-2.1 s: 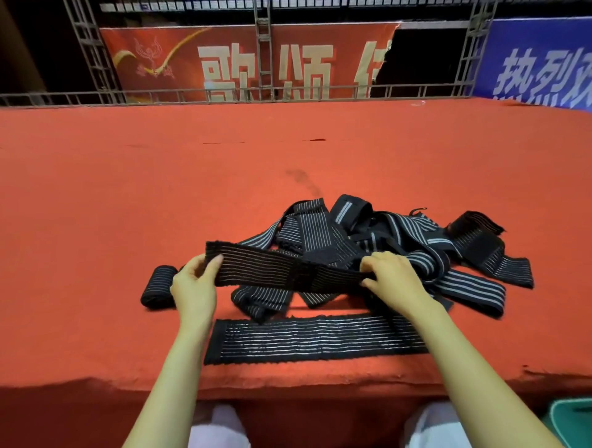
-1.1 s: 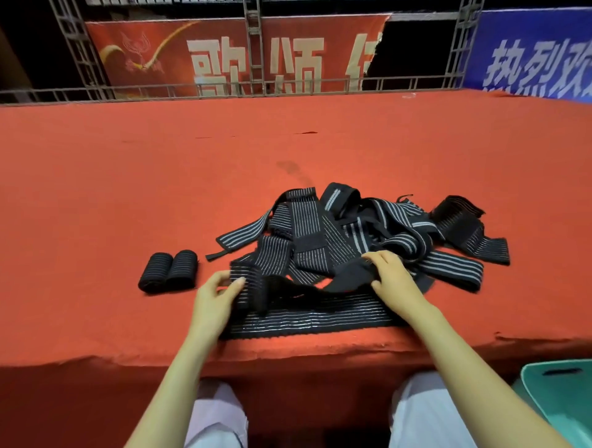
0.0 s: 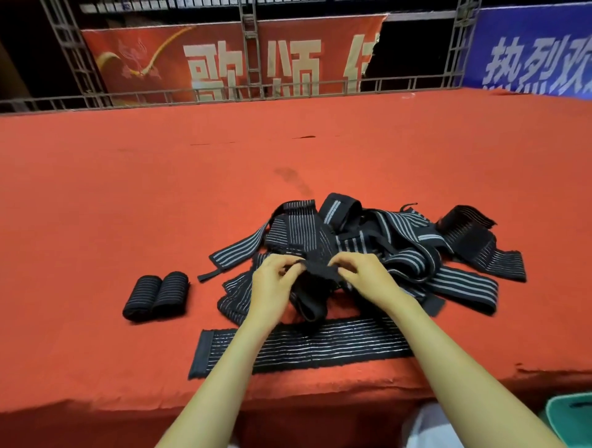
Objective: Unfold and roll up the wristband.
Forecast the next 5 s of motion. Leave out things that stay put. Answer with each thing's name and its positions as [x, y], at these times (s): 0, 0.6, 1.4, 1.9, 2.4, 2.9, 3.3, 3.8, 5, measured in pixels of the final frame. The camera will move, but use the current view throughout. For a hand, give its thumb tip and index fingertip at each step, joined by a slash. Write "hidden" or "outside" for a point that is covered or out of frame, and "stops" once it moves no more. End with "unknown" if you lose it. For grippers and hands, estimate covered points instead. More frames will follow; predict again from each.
black striped wristband with velcro patch: [314, 286] [303, 271] [308, 330] [311, 342] [308, 344] [314, 343] [318, 345] [321, 343] [326, 343]
left hand: [298, 263]/[305, 260] [295, 244]/[294, 250] [210, 327]/[190, 306] [203, 348]/[193, 329] [203, 351]/[195, 336] [202, 350]/[197, 340] [203, 354]/[189, 349] [201, 358]/[192, 356] [216, 349]/[217, 350]
right hand: [339, 269]/[327, 262] [355, 253]/[340, 230] [415, 286]/[422, 278] [423, 329]/[428, 318] [419, 340]/[424, 321] [243, 363]/[241, 347] [232, 363]/[230, 353] [232, 332]/[233, 310] [238, 360]/[234, 347]

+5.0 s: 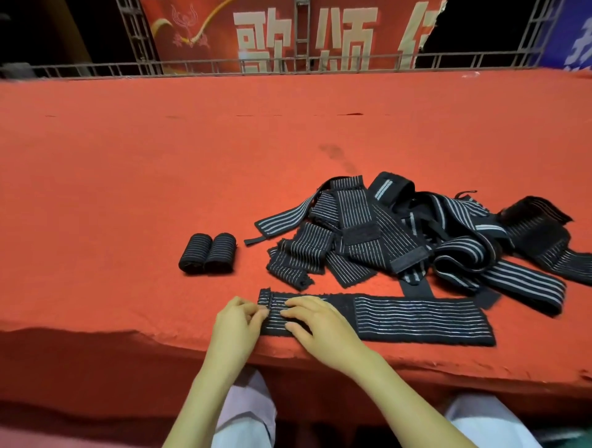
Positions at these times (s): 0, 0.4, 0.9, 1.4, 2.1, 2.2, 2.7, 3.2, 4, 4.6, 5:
black striped wristband with velcro patch: [370, 318] [375, 318] [386, 319] [390, 319] [401, 318] [401, 318] [374, 319] [391, 318] [398, 318] [356, 318] [365, 318]
black striped wristband with grey end: hidden hidden [287, 303] [291, 304] [312, 309] [312, 310] [280, 307] [304, 301] [310, 308] [334, 309] [338, 313]
left hand: [264, 308]/[264, 309] [270, 317]/[273, 303] [282, 325]/[292, 310] [293, 316]/[285, 308] [309, 321]/[313, 310] [314, 319]/[305, 304] [283, 315]/[274, 305] [306, 311]/[313, 306] [317, 320]/[311, 300] [337, 308]/[348, 294] [346, 320]/[331, 305]
right hand: [284, 320]/[280, 308] [303, 327]/[297, 314] [314, 334]/[312, 321] [316, 336]/[318, 324] [329, 332]/[329, 321] [330, 329]/[323, 311] [298, 333]/[300, 320] [325, 331]/[333, 323] [334, 331]/[337, 322] [359, 332]/[360, 322] [361, 337]/[356, 323]

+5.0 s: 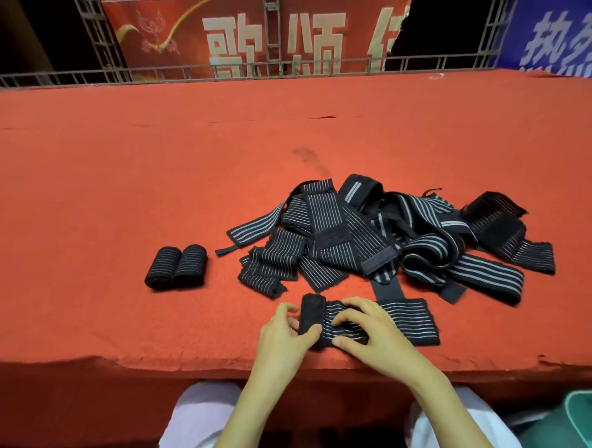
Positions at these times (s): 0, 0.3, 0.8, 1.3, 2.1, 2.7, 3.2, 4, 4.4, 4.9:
black striped wristband with velcro patch: [338, 321] [313, 323] [285, 327] [304, 326] [284, 323] [297, 318] [305, 322] [335, 321] [323, 296] [313, 295]
black striped wristband with grey end: [312, 318] [293, 317] [260, 318] [283, 314] [267, 316] [286, 313] [290, 318] [335, 321] [323, 296] [313, 295]
left hand: [319, 325]/[303, 311] [297, 323]/[279, 311] [266, 331]/[250, 324] [295, 320]/[298, 317] [272, 323]/[252, 311] [306, 320]/[290, 311] [297, 321]/[282, 307] [325, 320]/[328, 296] [316, 301]/[320, 269] [310, 303]/[308, 277]
right hand: [334, 341]/[330, 327] [315, 341]/[313, 326] [290, 338]/[291, 327] [313, 344]/[309, 329] [287, 343]/[288, 319] [306, 341]/[310, 322] [320, 338]/[322, 315] [345, 306]/[348, 305] [328, 302]/[330, 258] [318, 309]/[315, 266]

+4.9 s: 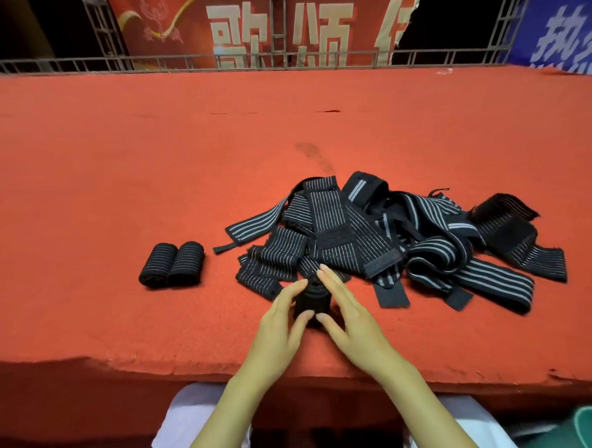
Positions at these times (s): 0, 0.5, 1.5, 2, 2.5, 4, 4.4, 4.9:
black striped wristband with velcro patch: [314, 300] [292, 287] [145, 302] stops
black striped wristband with grey end: [314, 300] [292, 287] [145, 302] stops
black striped wristband with grey end: [278, 253] [278, 253] [278, 253] [278, 253] [293, 237] [327, 286] [330, 288] [331, 290]
left hand: [310, 308]/[308, 281] [294, 299]/[281, 267] [138, 303]/[133, 295] [225, 283]/[225, 271] [276, 285]/[262, 266] [277, 309]/[285, 294] [273, 303]/[263, 306] [280, 307]/[274, 308]
right hand: [318, 314]/[316, 269] [298, 301]/[294, 256] [167, 316]/[159, 288] [250, 271]/[248, 253] [324, 226]/[322, 233] [367, 289]/[378, 263] [374, 285]/[382, 282] [391, 287]/[399, 278]

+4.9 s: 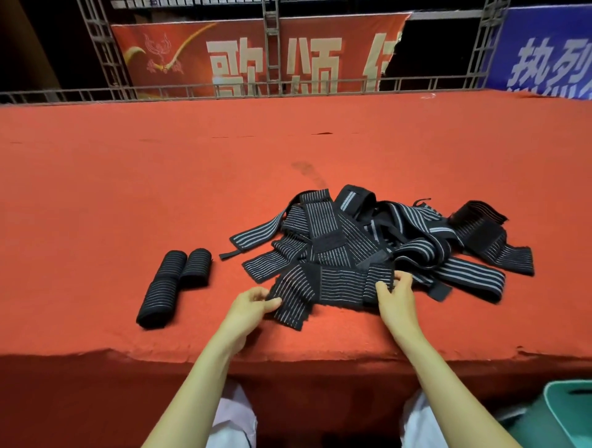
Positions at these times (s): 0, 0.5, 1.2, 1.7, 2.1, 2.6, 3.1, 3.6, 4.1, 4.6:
black striped wristband with grey end: [326, 285] [315, 281] [328, 314] stops
black striped wristband with velcro patch: [328, 242] [328, 242] [328, 242] [328, 242] [328, 242] [319, 232] [295, 242] [294, 244] [303, 233] [284, 215]
left hand: [280, 301]/[276, 301] [249, 268]/[249, 263] [215, 327]/[234, 311] [270, 313]/[268, 305] [317, 291]/[313, 286] [330, 237]/[321, 243] [286, 245]/[288, 233] [284, 249]/[289, 243] [256, 249]/[256, 243] [272, 202]/[274, 197]
right hand: [378, 282]/[385, 274] [388, 260]/[386, 256] [426, 306]/[429, 299] [393, 307]/[394, 301] [341, 287]/[343, 274] [333, 241]/[336, 225] [334, 255]/[346, 244] [306, 266]/[313, 260] [391, 221]/[400, 215] [309, 250]/[316, 214]

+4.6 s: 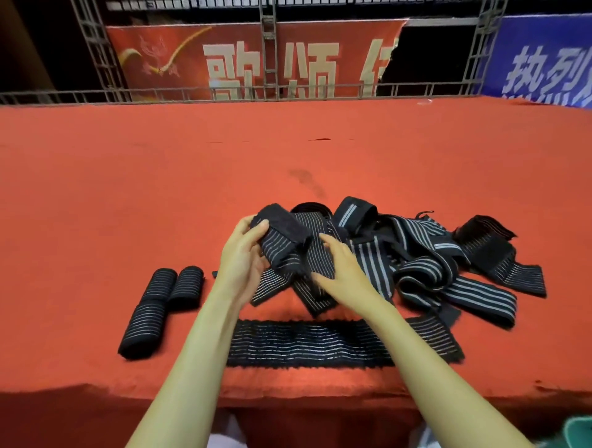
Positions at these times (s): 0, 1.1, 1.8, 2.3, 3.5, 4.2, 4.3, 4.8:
black striped wristband with velcro patch: [282, 236] [368, 281] [323, 281] [325, 301] [326, 342] [335, 342] stops
left hand: [269, 222]/[271, 217] [364, 291]/[339, 274] [245, 275]/[245, 275] [214, 293]/[234, 289] [217, 346]/[218, 340] [219, 344]/[218, 340] [219, 344]/[219, 341] [222, 347]/[209, 354]
right hand: [309, 273]/[316, 233] [350, 219]/[348, 215] [379, 268]/[380, 265] [426, 294]/[433, 294] [447, 351]/[447, 337] [285, 349]/[285, 343] [255, 355]/[255, 333] [250, 359]/[248, 348]

